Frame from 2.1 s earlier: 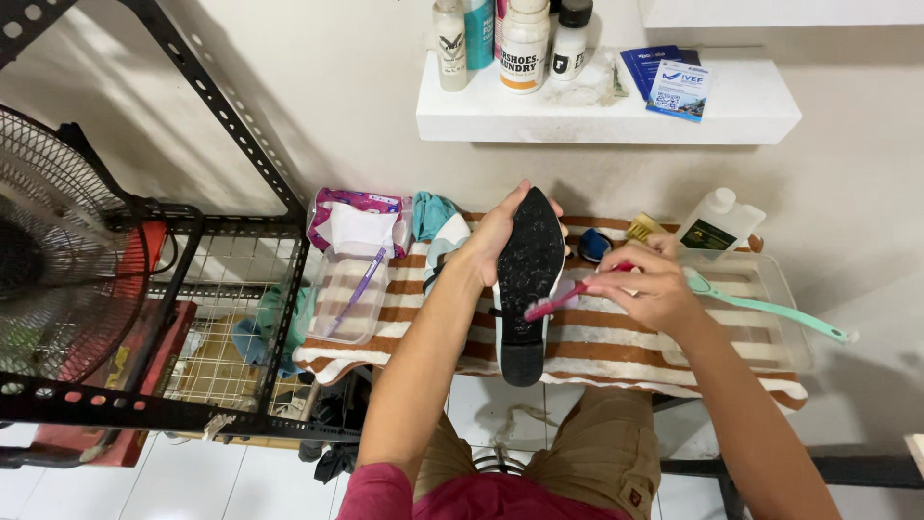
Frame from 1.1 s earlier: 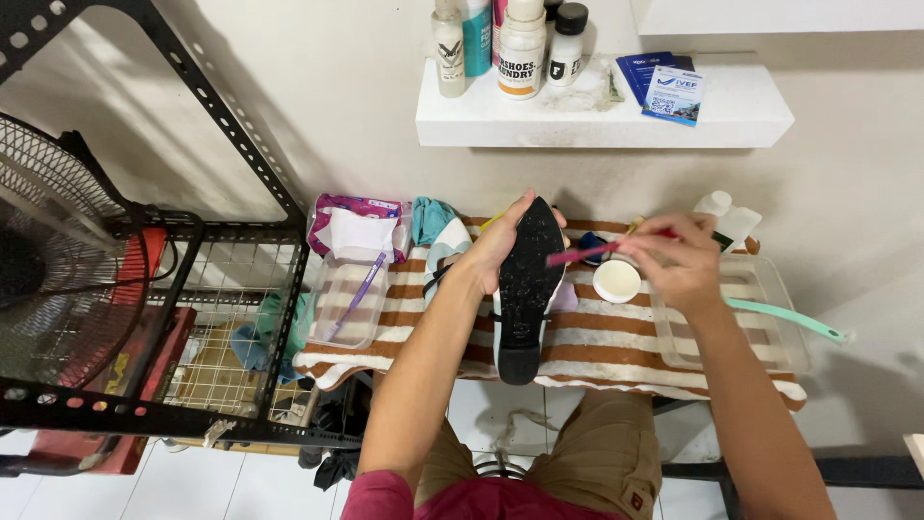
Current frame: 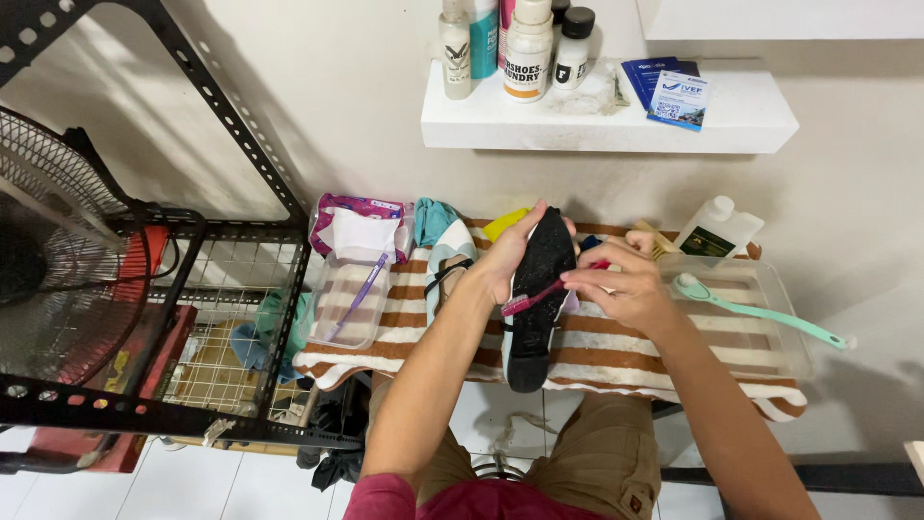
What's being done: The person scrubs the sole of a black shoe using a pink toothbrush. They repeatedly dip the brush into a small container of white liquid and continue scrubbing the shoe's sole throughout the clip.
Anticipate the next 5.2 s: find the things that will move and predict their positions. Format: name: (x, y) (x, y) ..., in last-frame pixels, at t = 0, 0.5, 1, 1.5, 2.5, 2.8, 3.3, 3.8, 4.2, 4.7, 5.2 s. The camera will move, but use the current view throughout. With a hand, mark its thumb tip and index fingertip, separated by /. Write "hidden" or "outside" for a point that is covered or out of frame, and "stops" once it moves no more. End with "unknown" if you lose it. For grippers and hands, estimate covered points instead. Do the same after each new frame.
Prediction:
black-soled pointed flat shoe: (539, 296) (524, 268) (535, 265) (512, 253) (523, 266) (530, 269) (549, 279) (548, 285) (546, 281) (538, 272) (540, 273)
pink toothbrush: (556, 286) (599, 290) (605, 279) (713, 296) (737, 301) (705, 270) (613, 215) (594, 231) (599, 230) (591, 269) (593, 266)
left hand: (549, 207)/(576, 235) (479, 189)/(521, 199) (483, 223)/(543, 217) (464, 216)/(537, 234) (485, 216)/(555, 245) (499, 220)/(566, 254) (534, 227)/(581, 266) (532, 232)/(577, 265) (531, 230)/(577, 259) (524, 216)/(571, 245) (525, 221)/(574, 256)
right hand: (565, 286)/(565, 290) (607, 304)/(606, 297) (606, 301)/(602, 302) (730, 313)/(730, 307) (750, 316)/(746, 316) (709, 280)/(717, 274) (628, 224)/(635, 223) (610, 239)/(616, 237) (615, 237)/(621, 234) (608, 275)/(610, 273) (603, 267)/(610, 267)

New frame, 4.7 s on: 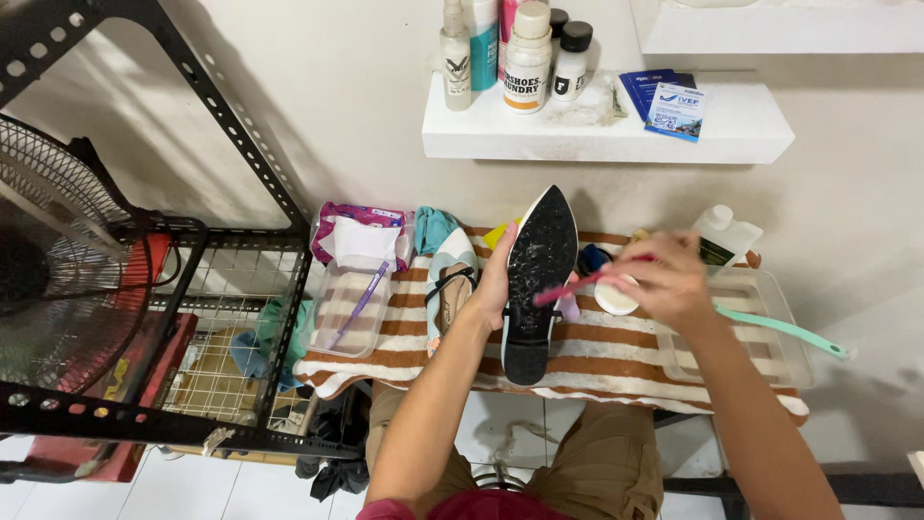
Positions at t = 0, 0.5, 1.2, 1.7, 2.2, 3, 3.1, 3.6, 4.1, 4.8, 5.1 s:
pink toothbrush: (591, 280) (592, 276) (619, 216) (614, 213) (619, 210) (613, 217) (603, 221) (603, 218) (584, 235) (596, 232) (591, 242)
left hand: (523, 227)/(570, 256) (525, 233)/(573, 267) (534, 237)/(583, 279) (535, 238)/(581, 277) (534, 240)/(578, 274) (531, 236)/(578, 268) (525, 233)/(575, 264) (531, 235)/(570, 269) (528, 235)/(569, 268) (522, 234)/(573, 269) (526, 239)/(576, 274)
right hand: (607, 286)/(609, 284) (602, 278)/(609, 278) (632, 225)/(642, 221) (629, 218)/(637, 218) (634, 219)/(640, 216) (623, 226)/(630, 225) (616, 230)/(621, 229) (613, 226)/(619, 226) (591, 246)/(599, 242) (609, 241)/(614, 242) (606, 251)/(610, 248)

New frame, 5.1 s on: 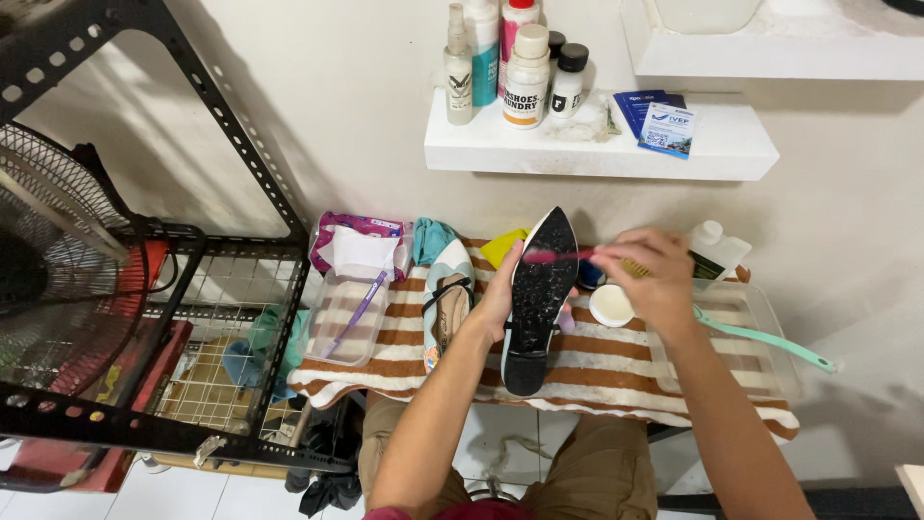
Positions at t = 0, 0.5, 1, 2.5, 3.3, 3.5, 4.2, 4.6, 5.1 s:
black-soled pointed flat shoe: (539, 299) (533, 300) (526, 300) (524, 295) (530, 289) (526, 279) (519, 279) (514, 275) (509, 276)
pink toothbrush: (585, 254) (595, 251) (598, 272) (571, 263) (556, 291) (549, 305) (584, 314) (566, 327) (575, 318)
left hand: (521, 251)/(570, 286) (517, 245)/(564, 279) (514, 246)/(557, 276) (497, 245)/(553, 276) (508, 234)/(553, 266) (501, 225)/(557, 262) (489, 228)/(549, 259) (484, 229)/(542, 257) (474, 233)/(535, 256)
right hand: (599, 264)/(603, 260) (611, 263)/(613, 257) (611, 279)/(615, 278) (578, 275)/(584, 272) (561, 293)/(564, 295) (557, 309)/(562, 311) (592, 323)/(595, 321) (568, 335)/(568, 332) (578, 326)/(579, 321)

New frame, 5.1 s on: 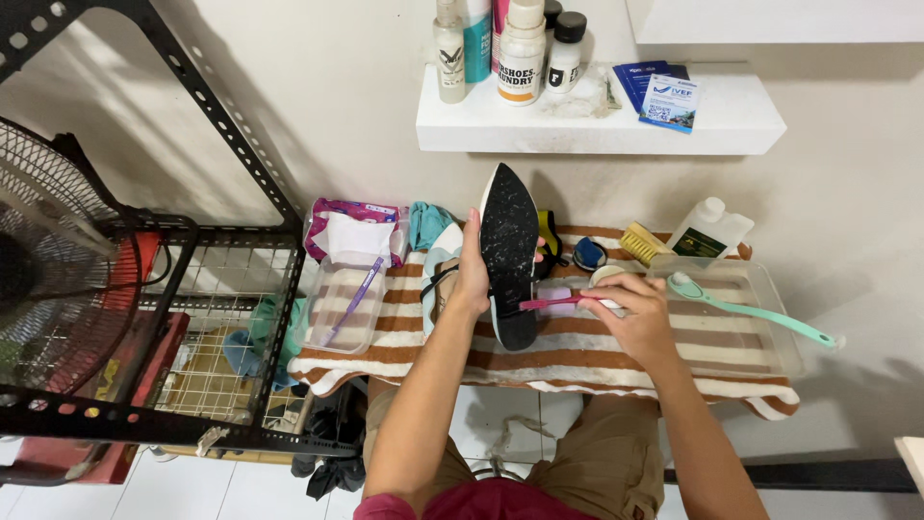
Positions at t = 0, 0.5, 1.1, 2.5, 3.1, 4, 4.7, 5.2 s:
black-soled pointed flat shoe: (510, 257) (522, 271) (526, 273) (526, 268) (525, 264) (532, 268) (533, 270) (525, 263)
pink toothbrush: (577, 299) (580, 280) (587, 269) (588, 280) (569, 309) (580, 288) (574, 287) (580, 302)
left hand: (473, 214)/(536, 237) (495, 218)/(554, 250) (503, 217)/(555, 247) (500, 215)/(557, 249) (498, 211)/(558, 245) (508, 216)/(563, 249) (511, 218)/(562, 254) (496, 213)/(555, 244)
right hand: (581, 307)/(581, 302) (594, 289)/(595, 286) (600, 277)/(602, 272) (598, 287)/(603, 283) (573, 314)/(574, 312) (590, 297)/(591, 293) (589, 295)/(587, 290) (592, 308)/(593, 303)

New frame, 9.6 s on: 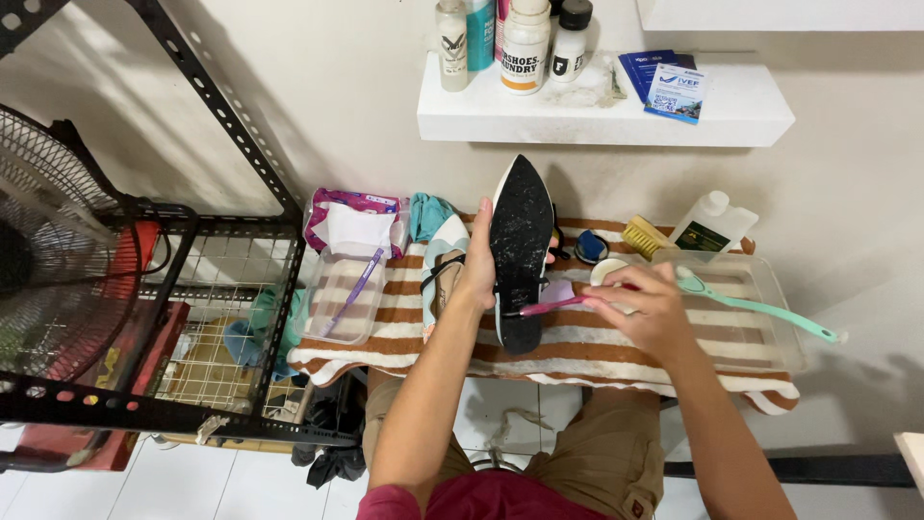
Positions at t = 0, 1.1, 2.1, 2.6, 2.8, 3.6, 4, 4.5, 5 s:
black-soled pointed flat shoe: (520, 253) (502, 242) (485, 236) (465, 240) (471, 238) (455, 239) (464, 246) (462, 244) (471, 248)
left hand: (489, 204)/(550, 235) (457, 208)/(524, 217) (425, 215)/(490, 204) (402, 226)/(452, 204) (412, 228)/(460, 203) (390, 241)/(433, 209) (400, 249)/(444, 214) (396, 250)/(442, 215) (408, 253)/(455, 216)
right hand: (591, 308)/(590, 302) (590, 321)/(591, 313) (588, 321)/(590, 314) (589, 327)/(594, 316) (576, 324)/(580, 313) (581, 325)/(585, 314) (573, 317)/(576, 307) (591, 309)/(596, 298) (584, 308)/(587, 298)

